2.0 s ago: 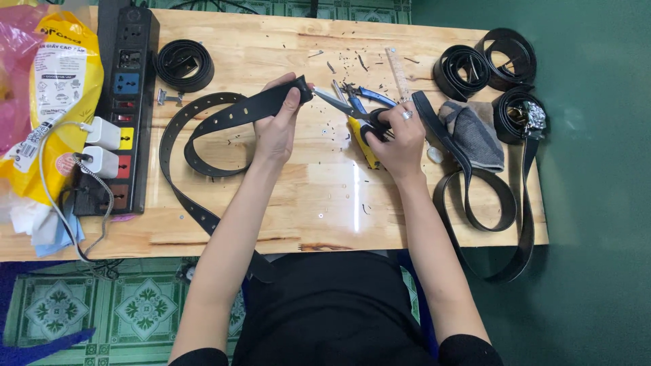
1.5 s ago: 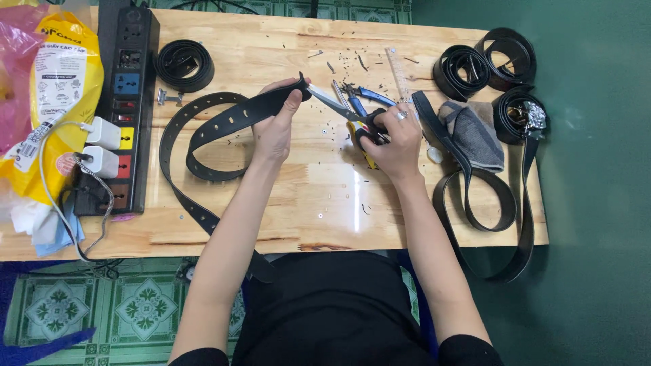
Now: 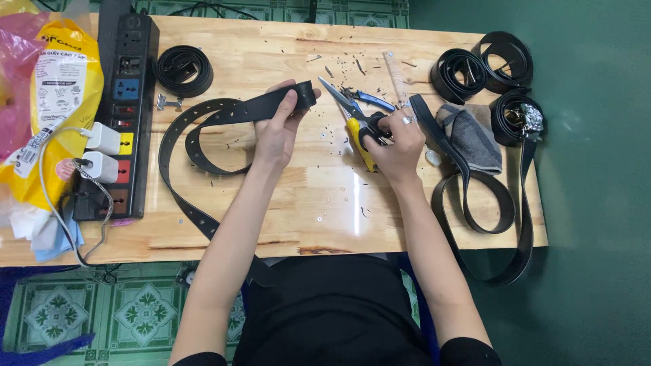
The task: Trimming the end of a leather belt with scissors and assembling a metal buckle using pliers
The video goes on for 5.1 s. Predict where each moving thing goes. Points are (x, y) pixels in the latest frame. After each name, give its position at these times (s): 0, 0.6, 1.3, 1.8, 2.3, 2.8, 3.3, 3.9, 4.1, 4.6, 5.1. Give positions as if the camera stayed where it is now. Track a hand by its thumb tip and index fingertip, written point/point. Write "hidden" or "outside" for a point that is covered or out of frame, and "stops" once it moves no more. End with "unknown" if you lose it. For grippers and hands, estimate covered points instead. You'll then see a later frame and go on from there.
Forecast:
black leather belt with punched holes: (226, 116) (227, 108) (243, 106) (244, 107) (242, 107) (255, 117) (248, 118) (236, 119) (230, 120) stops
black-handled scissors: (354, 111) (382, 107) (387, 103) (395, 104) (396, 103) (387, 106) (371, 112) (360, 116) (362, 118) (357, 120) (359, 122)
left hand: (294, 93)/(294, 82) (331, 123)/(331, 109) (334, 109)/(343, 135) (341, 121)/(333, 161) (347, 128)/(347, 108) (364, 158)/(375, 129) (347, 144)/(339, 129) (311, 106)/(312, 82) (307, 101)/(309, 80) (307, 101)/(305, 84) (309, 105)/(310, 86)
right hand: (371, 130)/(381, 131) (345, 134)/(364, 121) (352, 135)/(368, 124) (360, 127)/(375, 119) (364, 125)/(376, 119) (360, 145)/(365, 125) (359, 135)/(367, 129) (375, 135)/(386, 117) (377, 133)/(387, 121) (375, 129)/(383, 126) (375, 129)/(383, 126)

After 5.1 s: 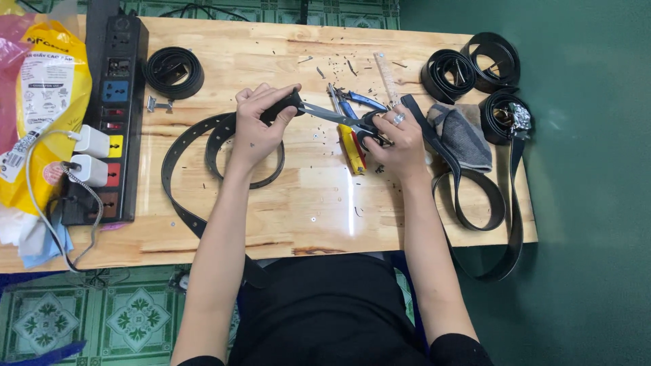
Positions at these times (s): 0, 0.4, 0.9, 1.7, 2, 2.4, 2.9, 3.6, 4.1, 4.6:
left hand: (299, 104)/(300, 86) (297, 105)/(301, 87) (295, 102)/(296, 83) (299, 102)/(297, 81) (297, 102)/(296, 82) (296, 101)/(292, 82) (298, 99)/(293, 81) (298, 97)/(288, 93) (288, 95)/(283, 96) (289, 93)/(288, 96)

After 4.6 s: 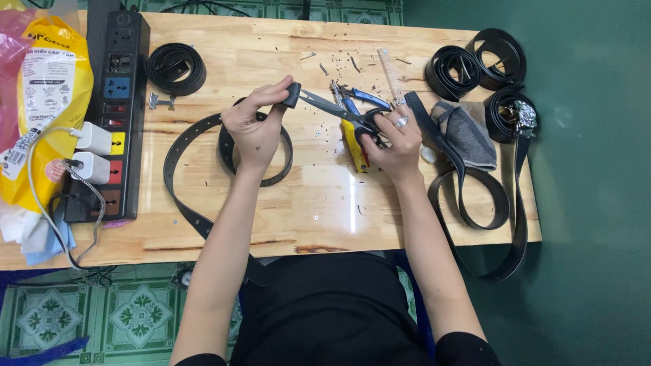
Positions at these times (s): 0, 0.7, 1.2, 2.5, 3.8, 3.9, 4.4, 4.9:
left hand: (292, 91)/(292, 94) (292, 91)/(292, 94) (291, 90)/(291, 88) (294, 94)/(289, 94) (292, 93)/(282, 81) (292, 92)/(280, 82) (293, 92)/(282, 81) (291, 90)/(284, 88)

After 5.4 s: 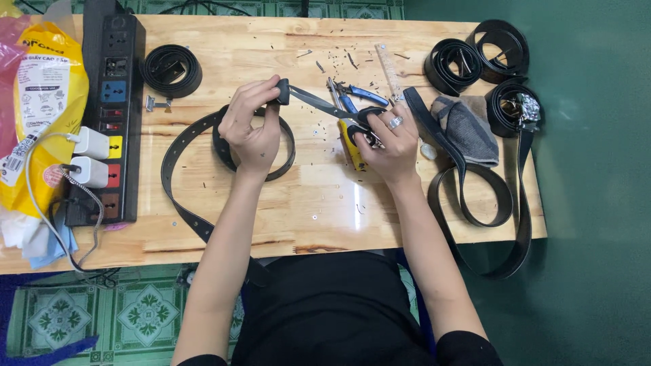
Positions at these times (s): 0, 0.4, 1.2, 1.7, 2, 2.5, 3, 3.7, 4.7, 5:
black-handled scissors: (342, 114) (341, 114) (341, 114) (341, 114) (346, 108) (343, 115) (342, 114) (332, 138) (334, 145) (335, 144)
left hand: (277, 88)/(280, 93) (286, 93)/(278, 87) (285, 92)/(274, 87) (287, 93)/(276, 91) (285, 94)/(277, 71) (283, 94)/(274, 73) (279, 89)/(271, 80) (274, 88)/(263, 93) (274, 94)/(279, 106) (276, 95)/(281, 107)
right hand: (362, 123)/(367, 122) (364, 122)/(369, 121) (361, 121)/(364, 122) (361, 121)/(365, 122) (367, 120)/(371, 119) (362, 124)/(370, 123) (362, 123)/(366, 121) (332, 158)/(337, 153) (336, 167)/(343, 168) (342, 170)/(350, 172)

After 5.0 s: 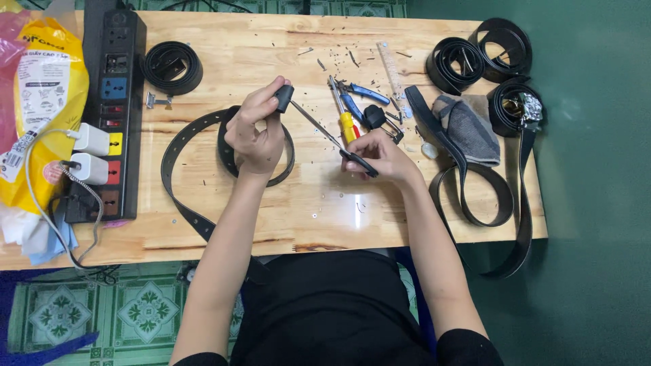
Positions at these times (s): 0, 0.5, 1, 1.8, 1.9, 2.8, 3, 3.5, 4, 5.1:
left hand: (276, 93)/(281, 105) (284, 97)/(286, 101) (282, 97)/(285, 105) (277, 100)/(285, 110) (278, 99)/(284, 110) (275, 102)/(284, 113) (277, 100)/(285, 113) (275, 105)/(282, 115) (274, 113)/(289, 115) (274, 106)/(279, 115)
right hand: (343, 168)/(350, 170) (341, 166)/(350, 165) (338, 160)/(350, 161) stops

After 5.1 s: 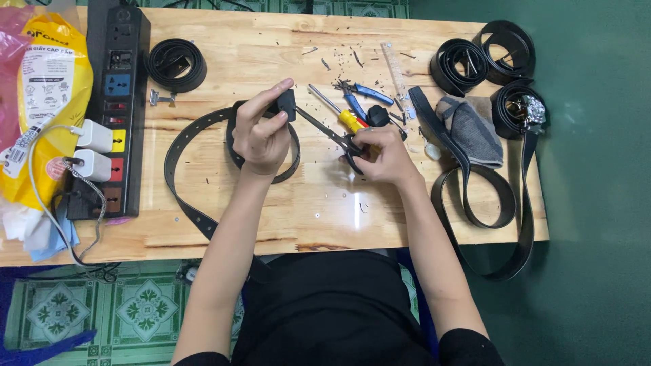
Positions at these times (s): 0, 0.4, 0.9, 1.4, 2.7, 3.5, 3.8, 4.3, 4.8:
black leather belt with punched holes: (221, 116) (222, 114) (221, 114) (223, 114) (220, 116) (225, 114) (233, 113) (260, 115) (278, 119)
black-handled scissors: (340, 140) (341, 138) (342, 135) (342, 138) (346, 98) (350, 99) (367, 101) (390, 115) (379, 90)
left hand: (283, 104)/(287, 114) (285, 105)/(291, 117) (279, 101)/(286, 113) (285, 103)/(290, 116) (300, 99)/(290, 66) (307, 99)/(295, 64) (320, 107)/(314, 74) (353, 128)/(344, 104) (311, 114)/(317, 83)
right hand: (346, 160)/(355, 157) (349, 154)/(362, 152) (347, 153)/(359, 153) (350, 153)/(360, 149) (360, 131)/(362, 129) (358, 130)/(367, 128) (351, 125)/(358, 126) (337, 135)/(345, 129) (330, 126)/(337, 108)

